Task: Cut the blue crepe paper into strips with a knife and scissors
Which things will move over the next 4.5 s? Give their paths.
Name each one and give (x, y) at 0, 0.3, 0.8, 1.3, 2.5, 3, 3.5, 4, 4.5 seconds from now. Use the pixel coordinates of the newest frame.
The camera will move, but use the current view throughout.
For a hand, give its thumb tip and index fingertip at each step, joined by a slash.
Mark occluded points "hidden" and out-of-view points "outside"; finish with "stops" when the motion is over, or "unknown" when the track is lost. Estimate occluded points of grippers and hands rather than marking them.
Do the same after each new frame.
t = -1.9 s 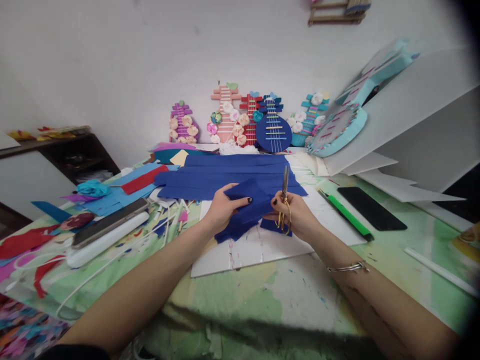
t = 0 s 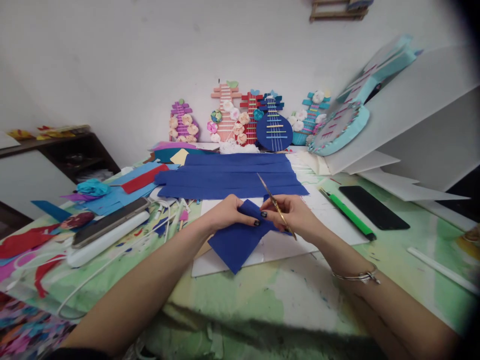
small piece of blue crepe paper: (240, 238) (237, 220) (238, 217) (238, 217) (237, 218) (237, 219) (241, 226) stops
left hand: (259, 225)/(258, 221) (253, 204)/(250, 202) (250, 200)/(248, 195) (249, 202)/(246, 199) (250, 202)/(245, 200) (252, 202)/(249, 201) (257, 212)/(258, 206) stops
right hand: (261, 216)/(264, 214) (270, 218)/(264, 209) (265, 224)/(268, 215) (263, 224)/(271, 215) (263, 223)/(273, 218) (267, 216)/(277, 211) (260, 225)/(274, 218) (259, 225)/(273, 220) (260, 224)/(275, 223)

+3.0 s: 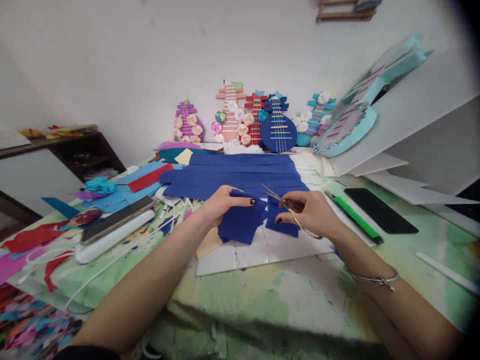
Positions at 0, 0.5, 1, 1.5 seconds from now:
gold-handled scissors: (287, 208) (281, 213) stops
left hand: (258, 203)/(254, 202) (263, 213)/(263, 207) stops
right hand: (272, 217)/(282, 212) (265, 226)/(279, 219) (264, 226)/(278, 221) (265, 225)/(280, 224)

